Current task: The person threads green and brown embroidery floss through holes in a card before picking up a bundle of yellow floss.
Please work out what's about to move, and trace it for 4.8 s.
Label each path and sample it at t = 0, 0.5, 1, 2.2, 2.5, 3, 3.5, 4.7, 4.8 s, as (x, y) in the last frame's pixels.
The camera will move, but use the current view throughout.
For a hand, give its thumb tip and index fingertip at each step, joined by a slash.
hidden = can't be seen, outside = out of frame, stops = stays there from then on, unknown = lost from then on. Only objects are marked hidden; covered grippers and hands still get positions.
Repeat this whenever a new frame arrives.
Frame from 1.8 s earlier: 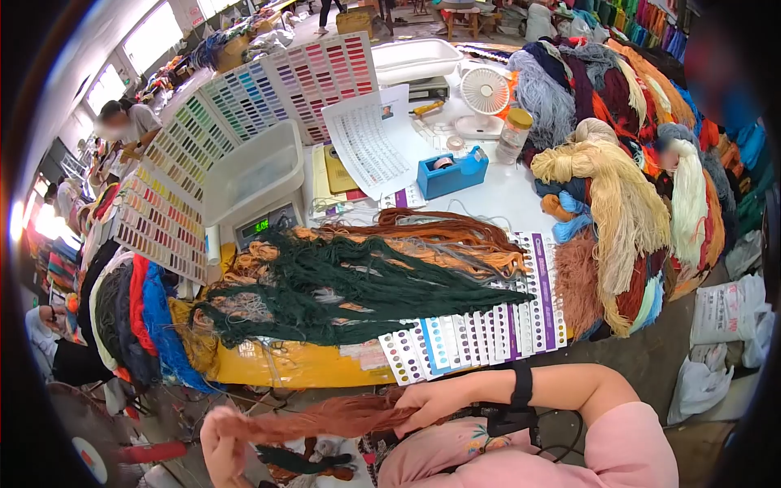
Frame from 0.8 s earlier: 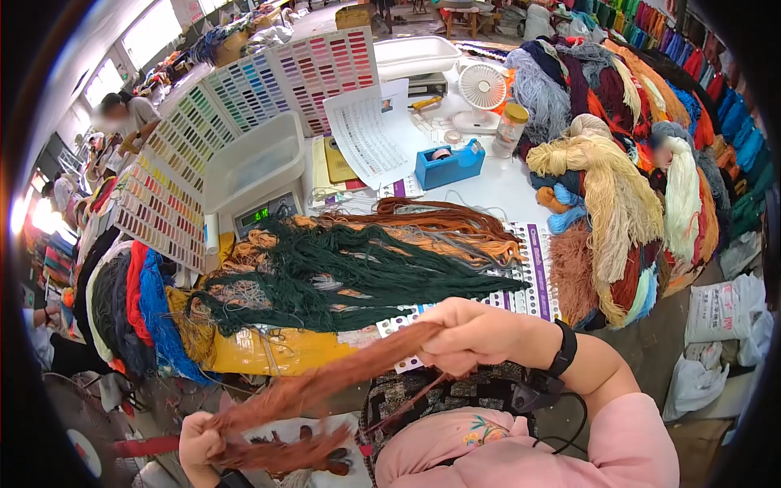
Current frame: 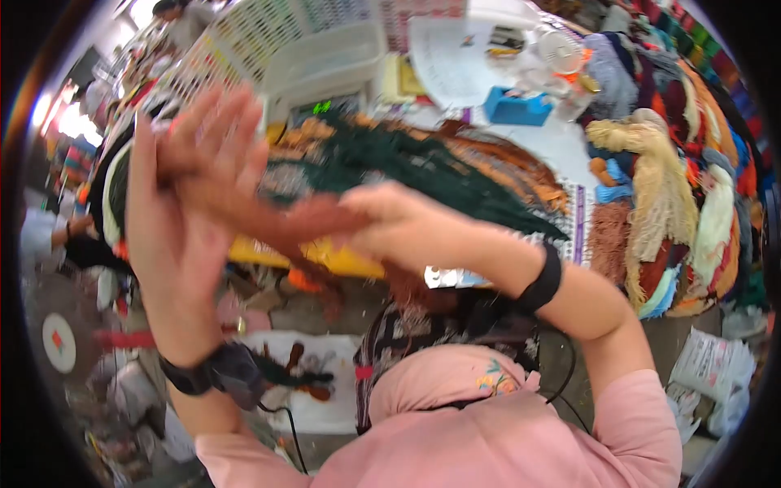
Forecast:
brown embroidery floss bundle: (256, 215) (181, 219) (393, 283) (373, 248) (389, 238) (384, 227) (383, 241) (376, 236) (386, 230)
brown floss strand: hidden hidden hidden (487, 208) (491, 206) (507, 202) (502, 206) (493, 206) (494, 206)
right hand: (340, 248)/(338, 250) (311, 253)/(301, 226) (442, 271)/(437, 273) (442, 237)/(444, 233) (431, 248)/(434, 231) (438, 245)/(434, 235) (440, 241)/(436, 235) stops

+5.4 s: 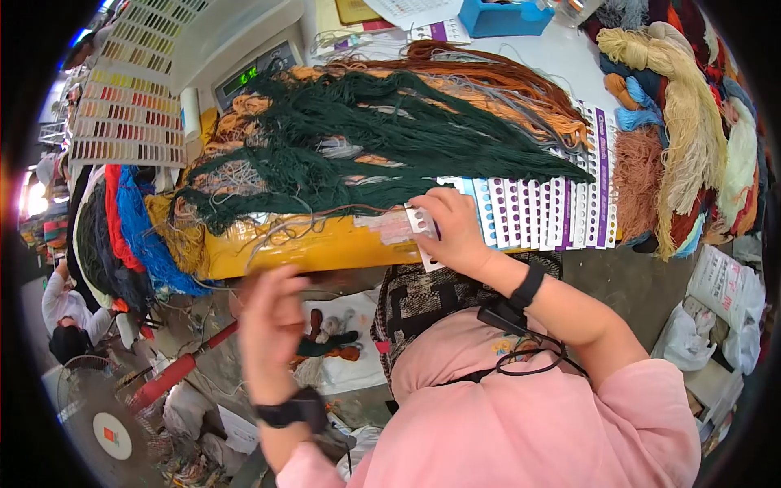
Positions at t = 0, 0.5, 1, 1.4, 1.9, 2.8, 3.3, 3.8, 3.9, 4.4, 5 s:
brown embroidery floss bundle: (275, 281) (388, 287) (379, 280) (379, 285) (359, 244) (407, 215) (281, 284) (407, 269) (397, 264) (287, 290) (411, 207)
white punched floss card: (422, 237) (444, 238) stops
white punched floss card with purple stripe: (444, 218) (444, 218) (444, 218) (444, 218) (444, 218) (461, 236) (450, 235) (460, 237) stops
left hand: (259, 274)/(278, 267) (373, 260)/(408, 242) (407, 266)/(411, 256) (371, 271)/(368, 265) (407, 222)/(412, 222) (440, 214)/(443, 208) (272, 255)/(289, 249) (395, 237)/(430, 224) (413, 243)/(432, 229) (233, 268)/(238, 263) (454, 206)/(454, 211)
right hand: (422, 233)/(418, 207) (418, 274)/(412, 277) (428, 275)/(424, 274) (479, 240)/(475, 245) (469, 196)/(469, 195) (454, 214)/(451, 204) (441, 227)/(444, 199) (434, 256)/(428, 259) (441, 254)/(433, 256) (707, 148)/(706, 143) (473, 217)/(473, 199)

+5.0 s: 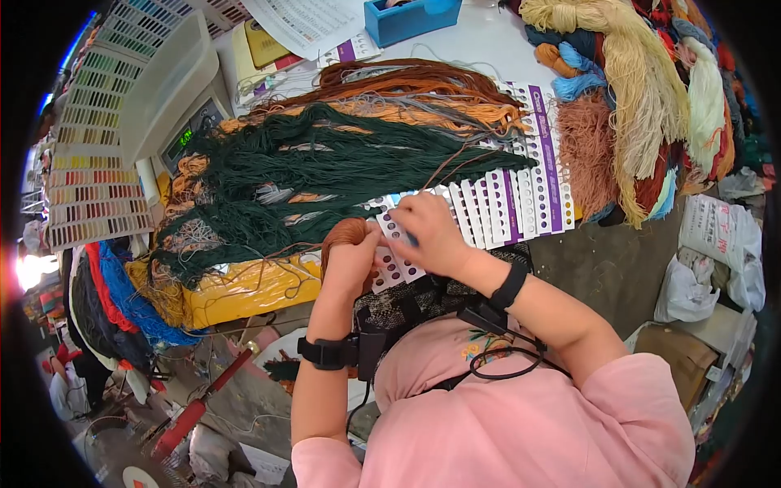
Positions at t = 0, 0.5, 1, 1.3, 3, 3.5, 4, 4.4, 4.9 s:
brown embroidery floss bundle: (342, 238) (332, 238) (227, 328) (350, 283) (280, 320) (368, 217) (352, 222) (324, 240) (348, 277)
left hand: (382, 228)/(385, 232) (357, 231)/(368, 222) (178, 297)/(188, 284) (325, 257)/(371, 246) (210, 314)/(214, 300) (414, 211)/(411, 217) (376, 204)/(380, 200) (347, 210)/(347, 214) (326, 240)/(370, 231)
right hand: (403, 235)/(397, 218) (406, 233)/(397, 222) (396, 250)/(387, 217) (388, 264)/(387, 263) (707, 119)/(710, 114) (441, 199)/(441, 194) (432, 218)/(426, 205) (420, 227)/(419, 194) (416, 236)/(419, 226)

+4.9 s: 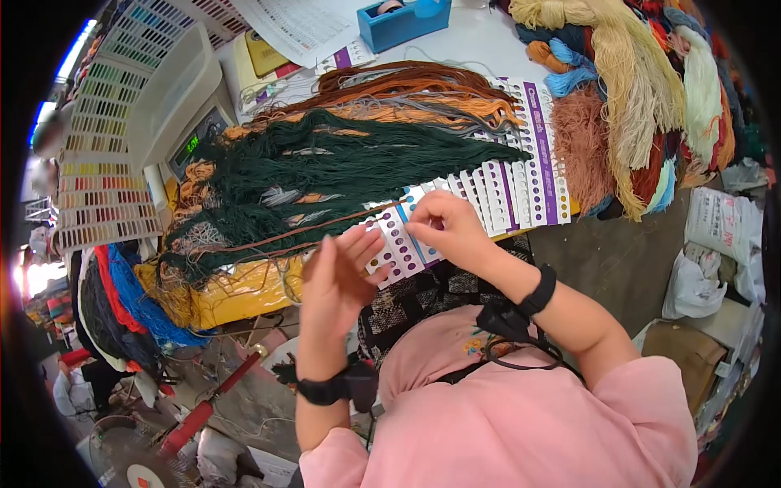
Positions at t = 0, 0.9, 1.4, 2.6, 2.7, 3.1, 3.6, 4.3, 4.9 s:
brown embroidery floss bundle: (345, 271) (365, 271) (272, 303) (364, 229) (369, 222) (230, 306) (359, 265) (359, 263) (367, 264)
left hand: (324, 236)/(365, 227) (368, 240)/(402, 225) (220, 267)/(228, 252) (425, 202)/(431, 197) (435, 207)/(428, 213) (205, 269)/(213, 262) (354, 225)/(393, 215) (368, 234)/(389, 237) (393, 240)/(400, 234)
right hand: (411, 232)/(413, 223) (397, 255)/(396, 259) (682, 110)/(679, 106) (445, 195)/(437, 189) (439, 199)/(436, 188) (429, 219)/(427, 188) (401, 247)/(396, 253) (431, 236)/(422, 241) (423, 244)/(421, 250)

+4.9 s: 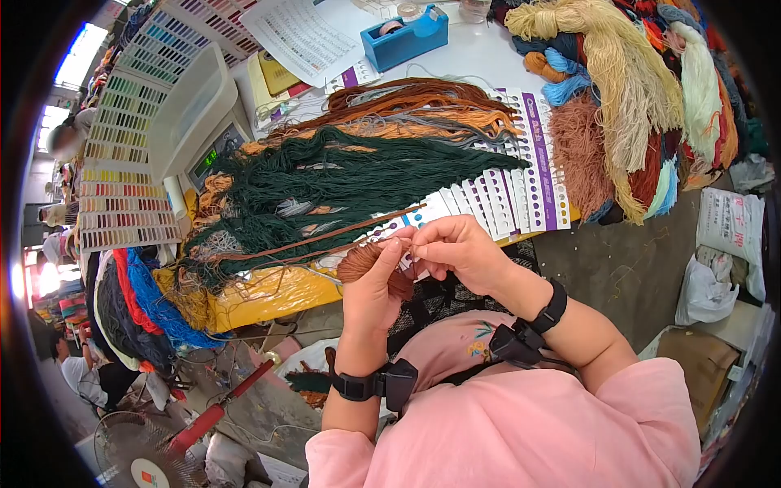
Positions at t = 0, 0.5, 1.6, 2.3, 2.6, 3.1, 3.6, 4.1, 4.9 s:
brown embroidery floss bundle: (369, 266) (372, 265) (333, 260) (395, 221) (390, 212) (253, 301) (401, 256) (390, 262) (317, 296)
left hand: (392, 245)/(399, 239) (387, 245)/(394, 241) (343, 228)/(355, 213) (440, 202)/(443, 207) (407, 200)/(415, 190) (191, 260)/(199, 250) (379, 223)/(430, 219) (402, 239)/(419, 227) (257, 272)/(258, 268)
right hand: (420, 248)/(418, 253) (431, 237)/(427, 239) (572, 110)/(566, 103) (452, 221)/(449, 196) (459, 206)/(453, 199) (446, 219)/(448, 191) (418, 251)/(414, 254) (434, 245)/(428, 250) (629, 126)/(618, 131)

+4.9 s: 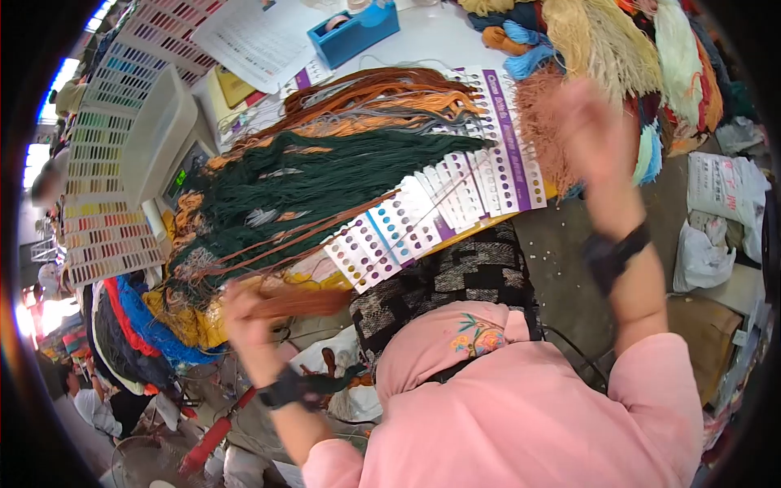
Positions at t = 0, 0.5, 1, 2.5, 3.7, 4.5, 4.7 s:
brown embroidery floss bundle: (290, 303) (374, 205) (370, 208) (397, 236) (284, 303) (342, 274) (339, 272)
left hand: (231, 286)/(230, 282) (425, 189)/(426, 194) (413, 191)/(417, 194) (450, 232)/(448, 219) (253, 266)/(277, 254) (348, 245)/(369, 233) (331, 240)/(352, 240)
right hand: (594, 89)/(581, 96) (436, 180)/(441, 178) (429, 204)/(425, 185) (417, 204)/(417, 178) (414, 204)/(414, 176) (377, 268)/(376, 271) (403, 237)/(402, 238)

